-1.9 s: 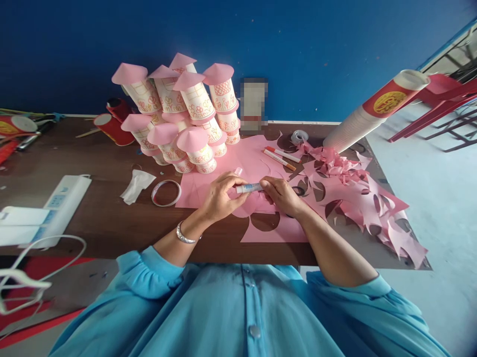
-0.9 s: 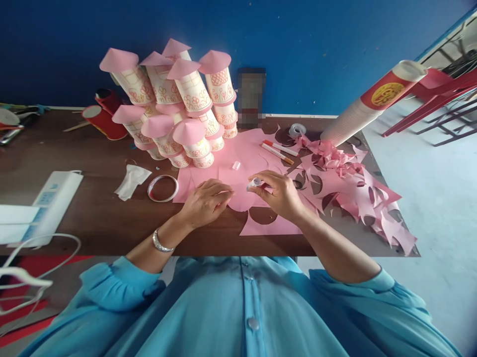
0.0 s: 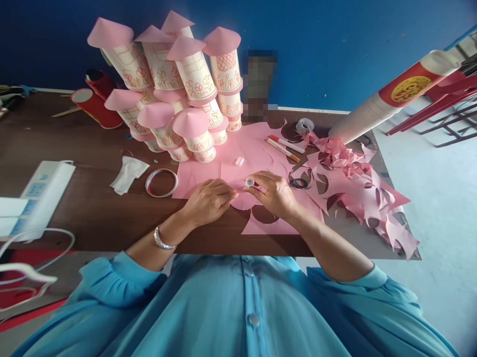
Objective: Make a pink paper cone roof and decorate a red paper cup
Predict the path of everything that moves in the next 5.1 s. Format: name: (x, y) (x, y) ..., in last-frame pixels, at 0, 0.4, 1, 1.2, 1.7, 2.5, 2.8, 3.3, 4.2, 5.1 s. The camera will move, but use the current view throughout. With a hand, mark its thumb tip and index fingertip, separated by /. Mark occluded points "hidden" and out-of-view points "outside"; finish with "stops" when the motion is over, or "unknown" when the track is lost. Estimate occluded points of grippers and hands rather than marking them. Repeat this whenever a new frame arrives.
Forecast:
white and blue glue stick: (249, 183) (256, 179) (246, 185) (248, 182) (262, 177) (255, 181) (260, 176) (267, 161) (250, 166) (249, 169)
left hand: (233, 197)/(236, 197) (232, 197)/(235, 198) (232, 197)/(238, 197) (232, 196)/(237, 197) (231, 196)/(236, 197) (231, 196)/(235, 196) (230, 195)/(235, 196) (232, 191)/(234, 190) (253, 168)/(249, 161) (252, 171)/(245, 172)
right hand: (243, 186)/(244, 186) (249, 181)/(251, 184) (241, 185)/(241, 187) (243, 185)/(243, 186) (256, 179)/(257, 180) (249, 182)/(250, 184) (256, 178)/(257, 180) (280, 157)/(277, 157) (269, 166)/(259, 166) (261, 175)/(258, 169)

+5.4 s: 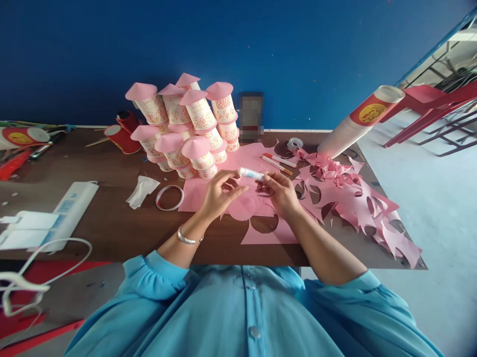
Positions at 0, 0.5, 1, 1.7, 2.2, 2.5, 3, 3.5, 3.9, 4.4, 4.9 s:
white and blue glue stick: (252, 175) (260, 172) (253, 178) (263, 173) (257, 176) (254, 177) (255, 180) (267, 174) stops
small translucent glue stick cap: (237, 177) (237, 177) (237, 177) (238, 174) (244, 168) (247, 171) (249, 176) (261, 167) stops
left hand: (246, 187)/(242, 175) (236, 212)/(242, 189) (235, 212)/(237, 195) (240, 179)/(239, 178) (248, 167)/(240, 168) (250, 170)/(242, 170) (254, 174)/(248, 171) (243, 216)/(247, 192) (237, 195)/(239, 187) (236, 196)/(239, 191) (232, 188)/(233, 182)
right hand: (263, 177)/(259, 177) (267, 175)/(266, 174) (253, 183)/(243, 177) (266, 179)/(263, 174) (260, 180)/(255, 177) (258, 182)/(254, 179) (258, 181)/(253, 179) (267, 177)/(264, 169) (267, 135)/(255, 118) (265, 144)/(255, 131) (242, 218)/(239, 195)

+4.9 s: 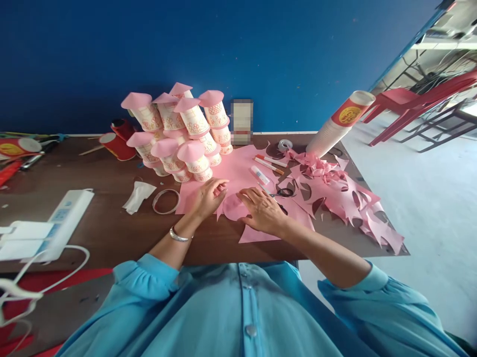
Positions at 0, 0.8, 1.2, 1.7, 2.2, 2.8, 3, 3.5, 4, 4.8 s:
round pink paper cone roof piece: (236, 206) (235, 203) (238, 203) (239, 203) (241, 196) (233, 176) (233, 180) (236, 188) (240, 191) (242, 191)
left hand: (227, 188)/(228, 183) (233, 208)/(232, 189) (230, 211)/(232, 189) (231, 211)/(231, 197) (240, 202)/(234, 196) (226, 172)/(221, 180) (227, 173)/(221, 184) (231, 183)/(226, 189) (239, 184)/(231, 191) (241, 186)/(234, 193)
right hand: (238, 217)/(235, 195) (240, 213)/(237, 182) (243, 213)/(241, 183) (242, 213)/(242, 186) (250, 205)/(244, 185) (241, 181)/(243, 183) (241, 184)/(245, 189) (241, 186)/(248, 192) stops

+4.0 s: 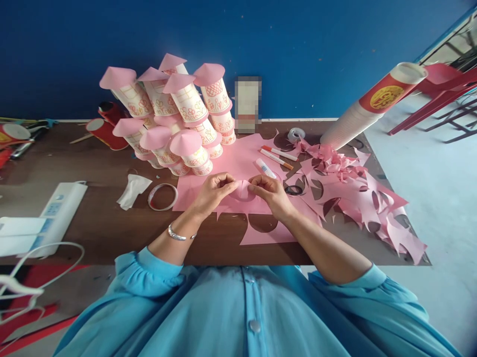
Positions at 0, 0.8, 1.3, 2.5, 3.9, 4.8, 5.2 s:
left hand: (242, 183)/(233, 190) (244, 185)/(235, 192) (244, 187)/(238, 193) (243, 184)/(236, 190) (245, 185)/(241, 191) (247, 189)/(240, 193) (250, 197)/(243, 195)
right hand: (244, 185)/(254, 191) (244, 187)/(254, 189) (241, 192)/(249, 183) (237, 194)/(238, 182) (243, 190)/(246, 169) (246, 187)/(248, 170) (254, 178)/(249, 172)

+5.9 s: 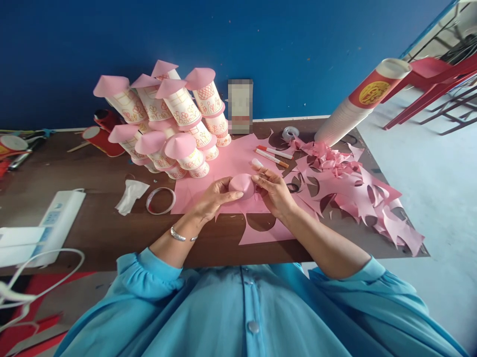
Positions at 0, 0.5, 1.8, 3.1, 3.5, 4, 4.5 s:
round pink paper cone roof piece: (241, 186) (242, 185) (239, 187) (229, 179) (229, 177) (237, 183) (237, 182)
left hand: (245, 195)/(244, 186) (241, 195)/(241, 187) (235, 188)/(228, 188) (223, 179)/(225, 173) (224, 177)/(225, 173) (234, 184)/(239, 181) (232, 181)/(234, 181)
right hand: (252, 175)/(251, 169) (247, 186)/(245, 170) (250, 180)/(249, 168) (247, 179)/(248, 176) (249, 176)/(244, 180) (247, 183)/(246, 183) (252, 175)/(248, 184)

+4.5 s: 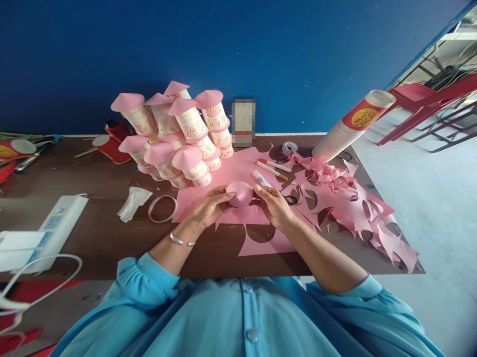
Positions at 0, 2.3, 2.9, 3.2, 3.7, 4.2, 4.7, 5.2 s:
round pink paper cone roof piece: (239, 193) (238, 195) (190, 202) (189, 200) (176, 200) (177, 201) (178, 198) (177, 204)
left hand: (235, 193)/(236, 192) (234, 191)/(227, 188) (186, 199)/(181, 191) (184, 199)/(179, 190) (170, 202)/(174, 190) (169, 212)/(166, 194) (173, 208)/(170, 188) (181, 217)/(187, 199)
right hand: (253, 187)/(249, 196) (256, 184)/(250, 189) (245, 198)/(242, 196) (241, 201)/(241, 199) (239, 204)/(239, 200) (238, 205)/(239, 202) (235, 207)/(236, 208) (253, 195)/(252, 195)

